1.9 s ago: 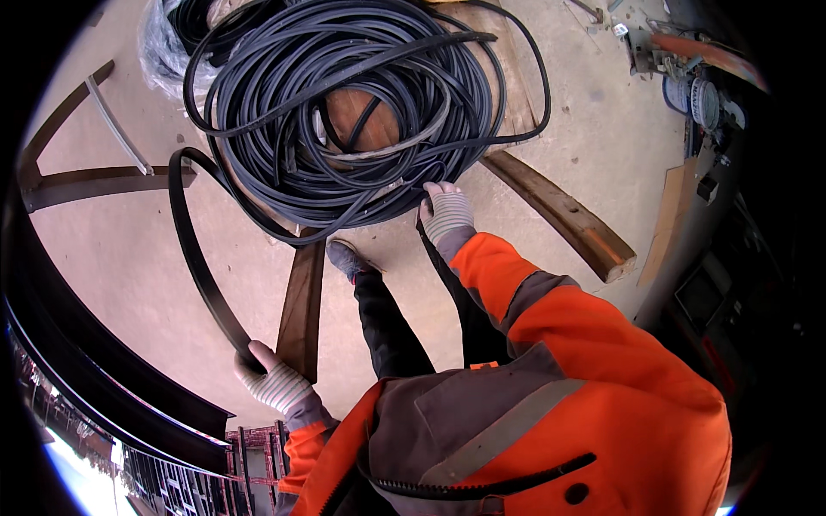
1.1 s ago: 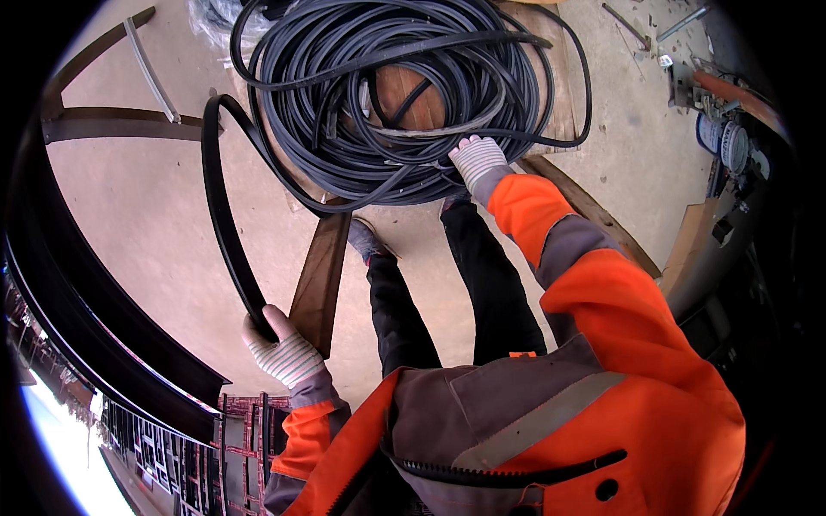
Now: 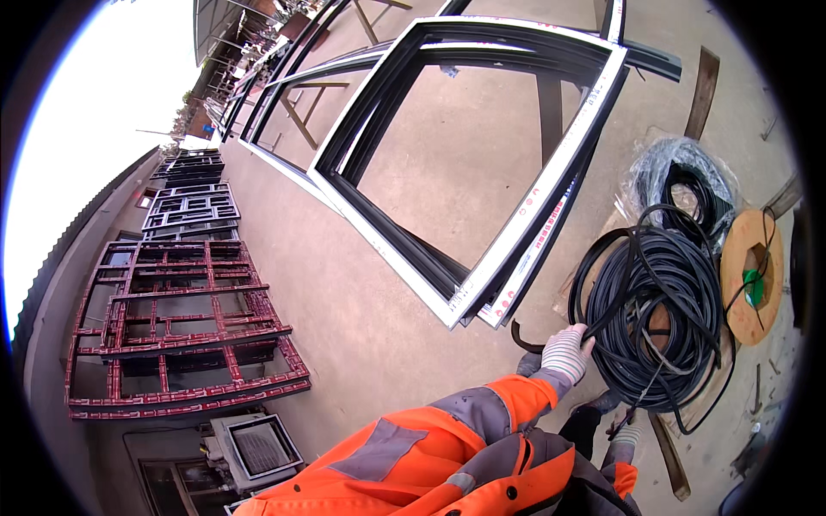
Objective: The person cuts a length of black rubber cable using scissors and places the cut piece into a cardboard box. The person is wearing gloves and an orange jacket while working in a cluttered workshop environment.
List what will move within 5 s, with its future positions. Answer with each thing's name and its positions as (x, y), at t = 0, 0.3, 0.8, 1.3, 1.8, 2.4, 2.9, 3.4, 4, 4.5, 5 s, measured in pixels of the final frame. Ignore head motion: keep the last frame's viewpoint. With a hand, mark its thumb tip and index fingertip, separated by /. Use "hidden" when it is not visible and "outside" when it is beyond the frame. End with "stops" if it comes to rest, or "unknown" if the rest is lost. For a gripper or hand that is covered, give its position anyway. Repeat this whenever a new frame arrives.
short black rubber strip: (617, 297) (611, 349) (568, 366) (582, 409) (610, 464) (632, 415) (613, 410) (616, 388) (616, 381) (636, 334) (624, 374)
scissors with dark handles: (625, 419) (649, 355) (652, 349) (698, 368) (739, 458) (724, 440) (675, 449) (653, 468) (641, 449) (641, 442) (626, 431)
left hand: (593, 338)/(586, 331) (596, 367)/(591, 355) (548, 409)/(548, 396) (519, 433)/(516, 412) (527, 460)/(527, 440) (537, 451)/(532, 431) (541, 438)/(536, 411) (520, 417)/(515, 398) (527, 415)/(519, 399) (529, 393)/(519, 374) (531, 416)/(524, 396)
right hand: (623, 407)/(622, 412) (646, 361)/(644, 362) (615, 346)/(617, 358) (645, 361)/(655, 369) (705, 420)/(714, 431) (706, 418)/(696, 415) (650, 440)/(648, 444) (640, 463)/(644, 466) (629, 448)/(626, 456) (630, 441)/(620, 452) (622, 426)/(606, 442)

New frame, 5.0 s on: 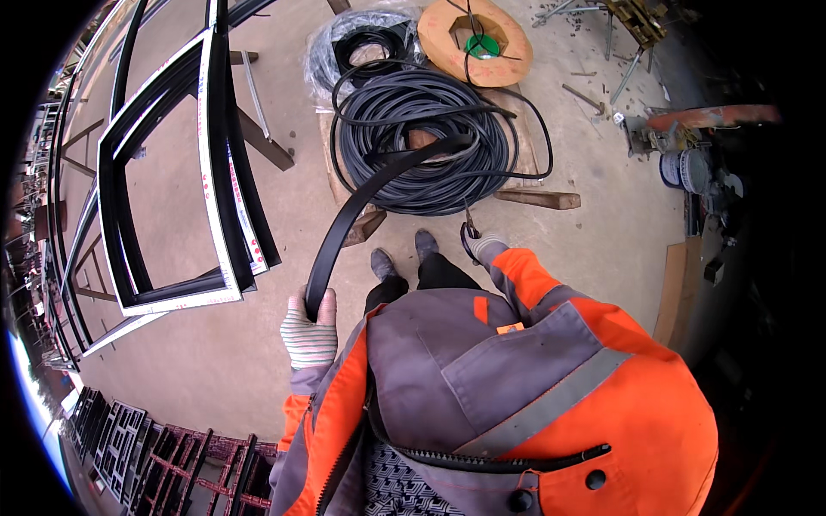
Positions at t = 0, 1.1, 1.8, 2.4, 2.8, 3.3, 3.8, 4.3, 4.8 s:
short black rubber strip: (359, 200) (114, 197) (142, 330) (144, 295) (139, 289) (152, 269) (164, 255) (368, 329) (576, 396)
scissors with dark handles: (470, 227) (435, 208) (332, 182) (216, 154) (208, 157) stops
left hand: (329, 292)/(313, 288) (83, 394)/(101, 392) (93, 443)/(101, 439) (108, 392)/(112, 383) (109, 364)/(113, 354) (113, 340)/(115, 330) (124, 334)/(125, 316) (281, 401)/(257, 373) (541, 431)/(562, 409)
right hand: (463, 228)/(472, 249) (426, 216)/(438, 225) (335, 199)/(350, 193) (222, 170)/(244, 153) (222, 178)/(235, 157) (210, 224)/(214, 199) (241, 278)/(255, 272) (470, 341)/(475, 340) (571, 411)/(575, 413)

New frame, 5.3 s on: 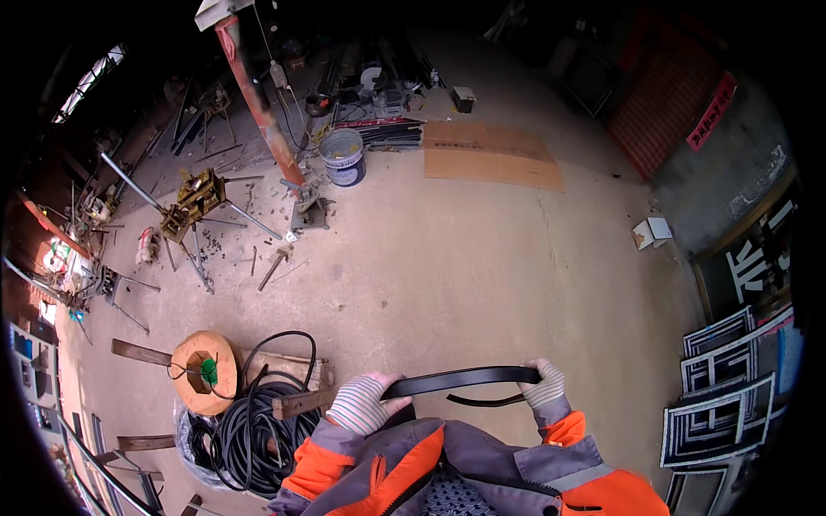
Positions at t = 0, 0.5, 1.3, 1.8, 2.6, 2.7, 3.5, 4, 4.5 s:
short black rubber strip: (465, 377) (519, 252) (529, 109) (549, 66) (567, 67) (565, 69) (524, 25) (513, 20) (505, 13)
left hand: (408, 402)/(399, 380) (472, 241)/(467, 236) (517, 107)/(516, 102) (504, 81)/(499, 77) (475, 90)/(472, 96) (472, 89)/(468, 94) (468, 62)/(466, 65) (456, 46)/(454, 47) (451, 35)/(449, 37)
right hand: (517, 374)/(525, 370) (578, 284)/(582, 283) (541, 117)/(542, 117) (558, 70)/(561, 73) (573, 58)/(573, 62) (575, 60)/(574, 64) (523, 23)/(522, 25) (522, 16)/(520, 17) (507, 11)/(505, 13)

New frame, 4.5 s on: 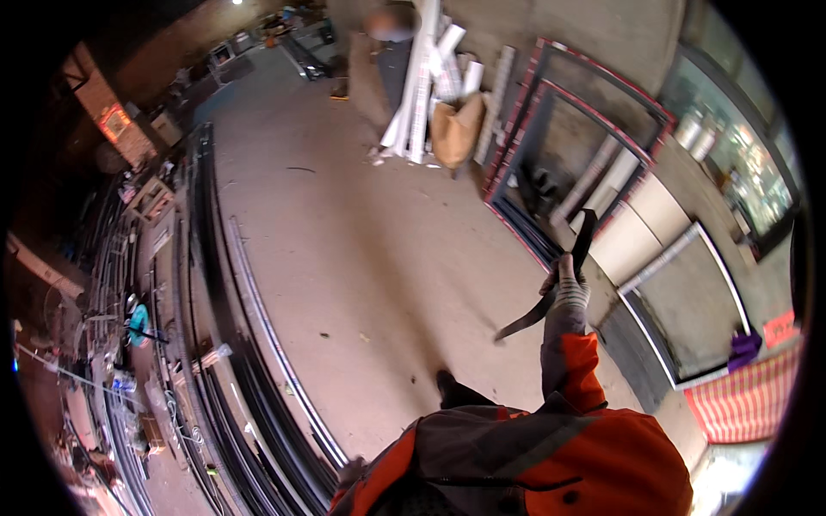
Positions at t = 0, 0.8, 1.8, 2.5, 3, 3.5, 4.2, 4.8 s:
short black rubber strip: (563, 281) (399, 106) (264, 92) (248, 85) (249, 83) (273, 80) (293, 63) (291, 62)
left hand: (366, 457)/(364, 459) (282, 236)/(285, 240) (271, 113)/(270, 113) (249, 88)/(250, 89) (245, 74)/(247, 75) (248, 116)/(248, 119) (253, 94)/(254, 96) (258, 82)/(257, 83)
right hand: (567, 254)/(557, 266) (393, 100)/(393, 106) (255, 88)/(256, 94) (248, 84)/(248, 87) (256, 89)/(257, 90) (274, 80)/(278, 81) (290, 66)/(291, 68) (287, 64)/(287, 64)

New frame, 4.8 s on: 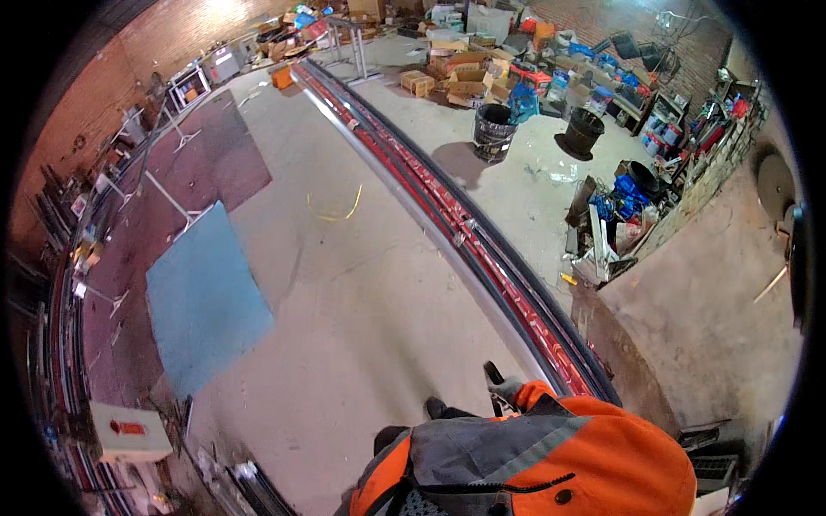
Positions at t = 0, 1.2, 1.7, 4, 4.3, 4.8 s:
short black rubber strip: (494, 378) (336, 152) (306, 117) (264, 63) (263, 68) (264, 51)
left hand: (356, 467)/(359, 473) (261, 223)/(261, 229) (233, 168)/(232, 172) (222, 89)/(222, 90) (221, 73)/(221, 74) (225, 76)/(224, 79)
right hand: (478, 388)/(485, 396) (332, 159)/(340, 166) (304, 121)/(309, 127) (259, 64)/(262, 67) (259, 69)/(263, 71) (260, 54)/(260, 55)

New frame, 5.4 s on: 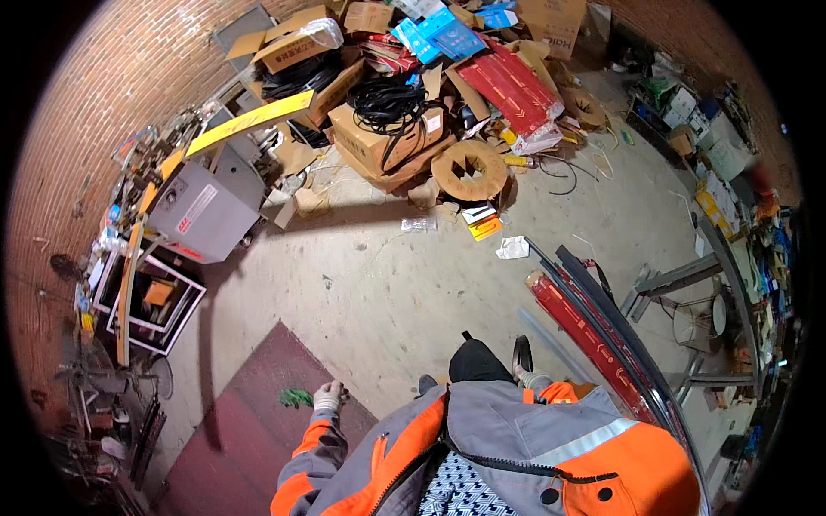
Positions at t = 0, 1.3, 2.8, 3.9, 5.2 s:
short black rubber strip: (523, 353) (459, 172) (454, 134) (383, 110) hidden
left hand: (336, 379)/(341, 384) (305, 99)/(303, 95) (382, 119)/(380, 122) (303, 116)/(306, 121) (299, 101)/(295, 101)
right hand: (515, 363)/(516, 381) (451, 177)/(450, 187) (446, 141)/(453, 148) (380, 112)/(389, 116) (390, 119)/(397, 120)

